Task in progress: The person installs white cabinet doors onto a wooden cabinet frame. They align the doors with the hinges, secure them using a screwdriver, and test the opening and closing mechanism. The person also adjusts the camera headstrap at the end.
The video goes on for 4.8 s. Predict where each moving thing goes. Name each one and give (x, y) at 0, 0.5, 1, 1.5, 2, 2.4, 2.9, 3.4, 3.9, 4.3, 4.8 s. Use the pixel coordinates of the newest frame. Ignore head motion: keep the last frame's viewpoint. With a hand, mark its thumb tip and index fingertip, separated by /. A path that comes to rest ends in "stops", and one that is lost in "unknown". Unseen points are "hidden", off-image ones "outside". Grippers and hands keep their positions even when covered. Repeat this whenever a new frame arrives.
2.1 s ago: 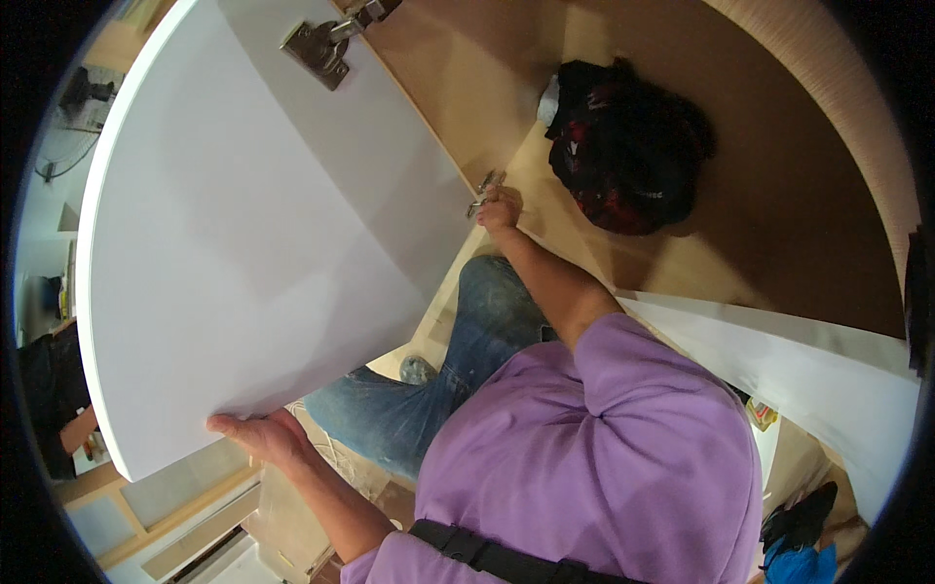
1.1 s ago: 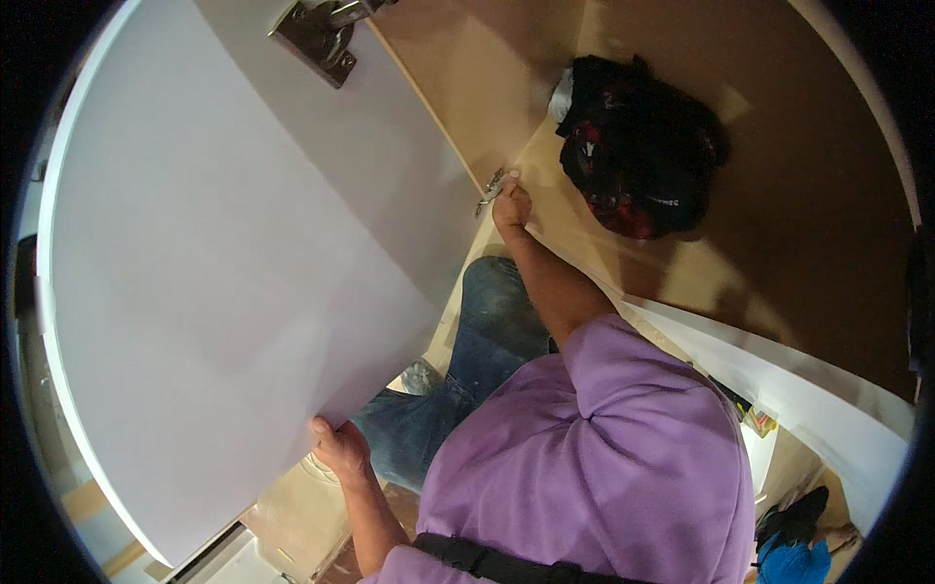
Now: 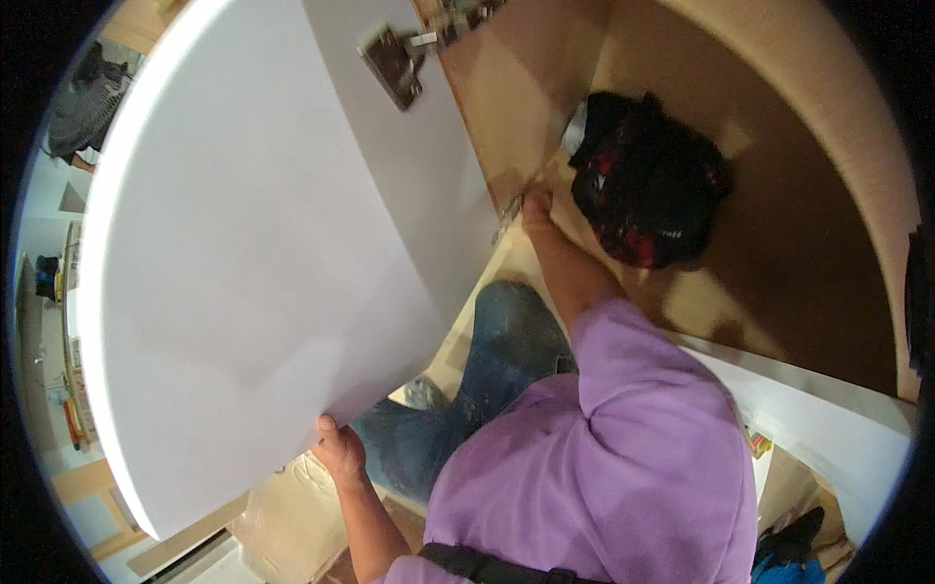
white cabinet door with metal hinges: (278, 248) (305, 249) (348, 263) (488, 315) (503, 350) (770, 392) stops
left hand: (318, 421)/(314, 396) (290, 409)/(297, 382) (348, 399)/(332, 387) (365, 400)/(371, 397) (503, 582)/(504, 542) (381, 577)/(383, 569) (359, 579)/(366, 574) (330, 561)/(341, 559) (319, 499)/(328, 501) (311, 482)/(322, 490) (314, 498)/(326, 496)
right hand: (538, 176)/(532, 178) (569, 219)/(560, 226) (506, 195)/(477, 155) (543, 432)/(549, 414) (666, 548)/(664, 535) (700, 542)/(694, 541) (673, 571)/(666, 562) outside (660, 582)/(653, 575) (651, 578)/(637, 577) (764, 521)/(847, 423)

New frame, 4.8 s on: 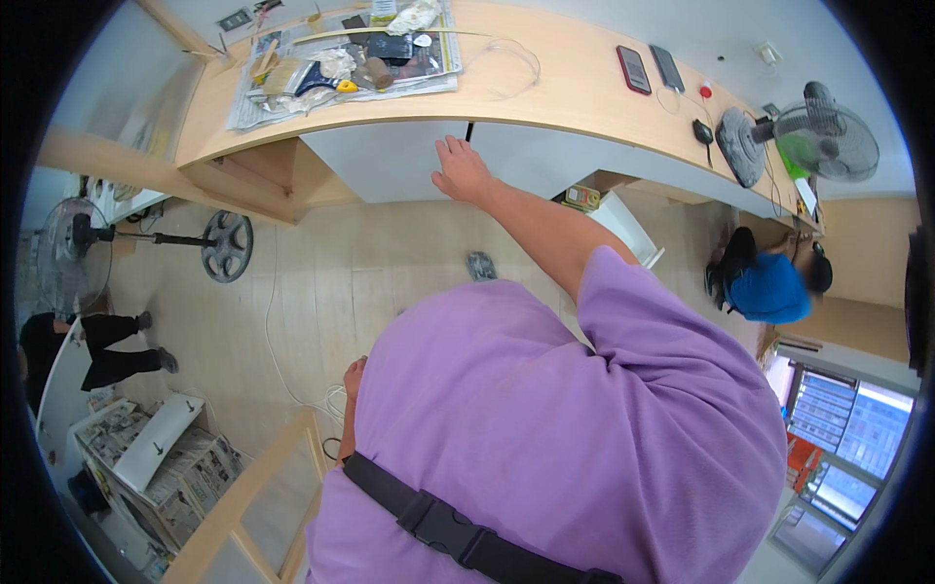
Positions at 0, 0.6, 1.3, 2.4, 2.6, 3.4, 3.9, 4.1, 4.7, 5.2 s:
white cabinet door with metal hinges: (392, 161) (381, 166) (340, 207) (290, 247) (296, 243) (293, 252) (302, 252) (293, 254) (242, 252) (225, 247)
left hand: (363, 358)/(369, 360) (376, 393)/(381, 393) (377, 288)/(355, 274) (312, 298)/(303, 310) (312, 291)/(302, 300) (324, 325)/(314, 324) (330, 320)/(314, 329) (322, 332)/(310, 335) (242, 307)/(237, 313) (221, 298)/(217, 302)
right hand: (441, 176)/(444, 147) (435, 173)/(431, 146) (373, 239)/(381, 215) (322, 105)/(321, 110) (324, 108)/(320, 113) (368, 174)/(368, 176) (364, 194)/(361, 184) (320, 189)/(313, 179) (238, 165)/(237, 174) (224, 158)/(233, 172)

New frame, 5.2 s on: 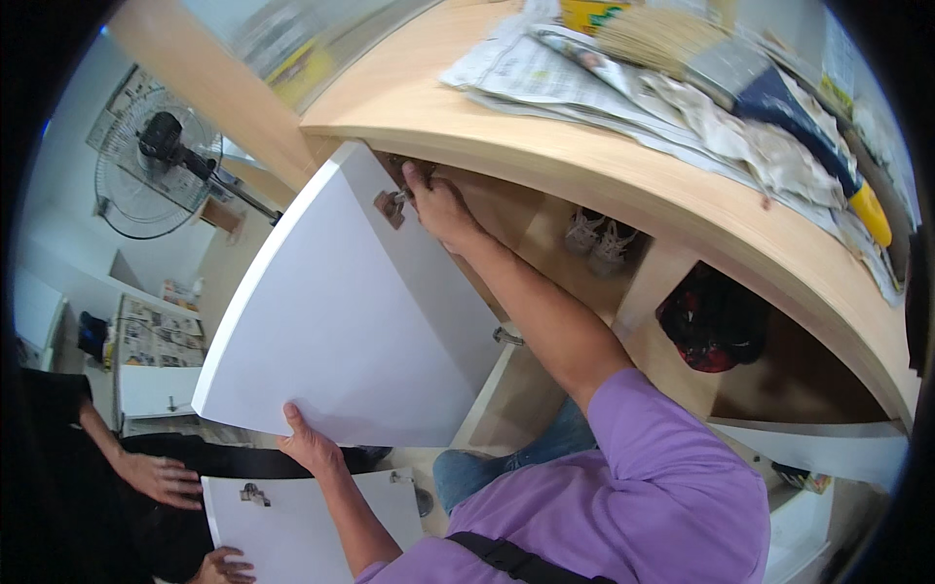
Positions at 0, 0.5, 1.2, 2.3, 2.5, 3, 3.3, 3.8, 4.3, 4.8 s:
white cabinet door with metal hinges: (343, 321) (346, 304) (345, 300) (356, 309) (346, 313) (342, 308) (337, 313) stops
left hand: (288, 404)/(285, 394) (304, 395)/(304, 385) (309, 396)/(312, 388) (307, 400)/(315, 400) (288, 411)/(294, 407) (290, 417)/(297, 410) (281, 418)/(293, 410) (294, 419)/(301, 407) (297, 420)/(307, 411) (303, 422)/(309, 412)
right hand: (409, 167)/(417, 203) (419, 160)/(421, 193) (422, 164)/(426, 199) (516, 237)/(506, 261) (503, 329)/(499, 335) (511, 298)/(503, 309) (503, 283)/(500, 294) (508, 282)/(504, 290) stops

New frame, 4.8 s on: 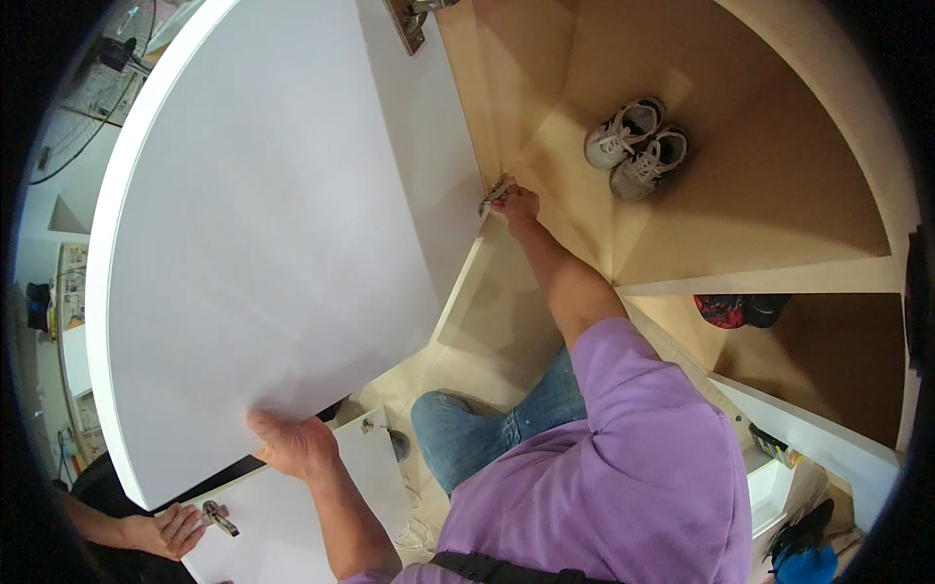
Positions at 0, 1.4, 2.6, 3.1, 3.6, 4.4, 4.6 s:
white cabinet door with metal hinges: (278, 234) (274, 249) (301, 246) (307, 219) (302, 229) stops
left hand: (247, 413)/(253, 388) (321, 402)/(318, 377) (294, 403)/(295, 364) (259, 373)/(264, 334) (260, 389)/(265, 351) (279, 394)/(277, 353) (269, 388)/(268, 347)
right hand: (510, 180)/(500, 191) (535, 155)/(511, 155) (532, 157)/(514, 158) (544, 151)/(523, 155) (554, 155)/(538, 156) (504, 186)/(503, 200) (506, 182)/(502, 201)

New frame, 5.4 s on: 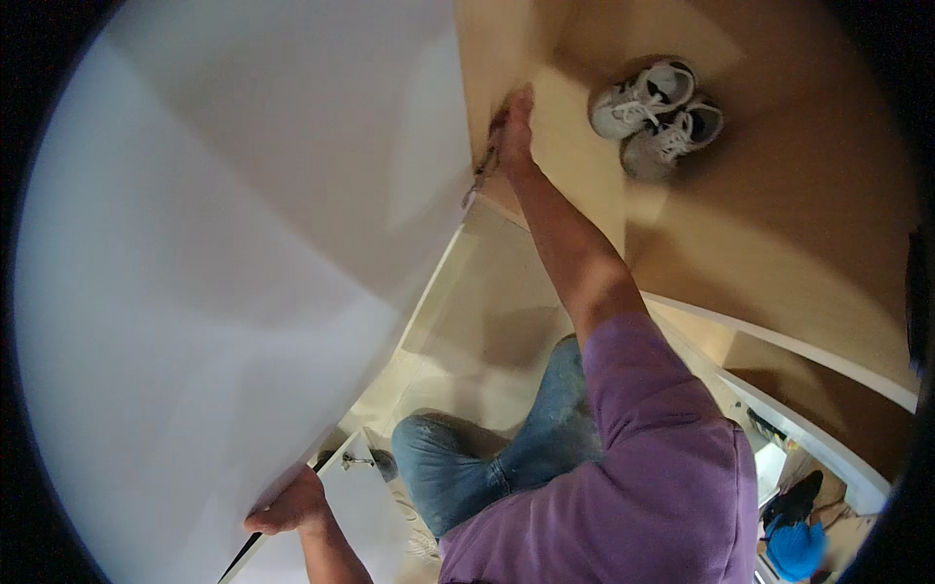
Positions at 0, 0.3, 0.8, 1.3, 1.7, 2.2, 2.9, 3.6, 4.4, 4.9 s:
white cabinet door with metal hinges: (234, 270) (223, 279) (220, 287) (219, 262) (222, 247) (221, 253) (236, 281) (278, 283) (270, 289) (268, 286)
left hand: (241, 519)/(220, 452) (248, 515)/(225, 454) (260, 512)/(246, 450) (231, 493)/(221, 429) (234, 502)/(223, 445) (244, 514)/(226, 447) (245, 534)/(227, 470) (267, 567)/(219, 498) (288, 575)/(243, 509) (288, 576)/(247, 511)
right hand: (525, 93)/(517, 91) (556, 125)/(546, 120) (500, 152)/(487, 167) (494, 167)/(487, 183) (492, 167)/(481, 180) (489, 162)/(479, 177) (496, 142)/(484, 169) (534, 107)/(525, 101) (497, 150)/(489, 146) (507, 139)/(495, 138)

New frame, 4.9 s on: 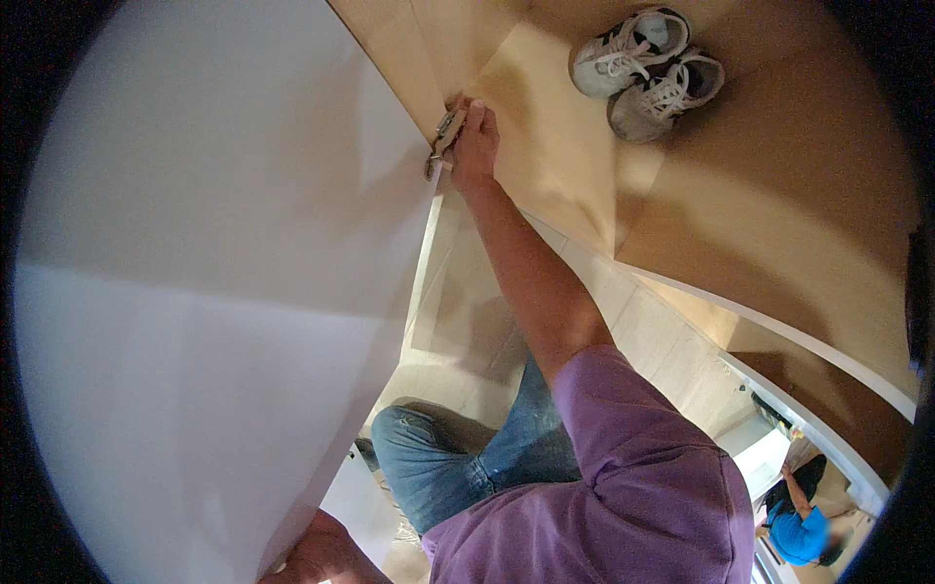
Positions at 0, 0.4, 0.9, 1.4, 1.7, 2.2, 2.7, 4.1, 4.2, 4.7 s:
white cabinet door with metal hinges: (212, 285) (225, 290) (173, 293) (142, 291) (135, 285) (112, 497) (125, 397) (181, 446) stops
white cabinet door with metal hinges: (362, 515) (362, 515) (362, 515) (362, 515) (362, 515) (362, 515) (362, 515) (362, 515) outside outside
left hand: (242, 583)/(211, 515) outside/(208, 527) (223, 540)/(207, 484) (248, 528)/(227, 481) (232, 537)/(215, 492) (241, 556)/(240, 510) (140, 430)/(170, 377) outside/(348, 583) outside outside
right hand: (478, 101)/(466, 102) (477, 77)/(469, 80) (461, 120)/(447, 135) unknown

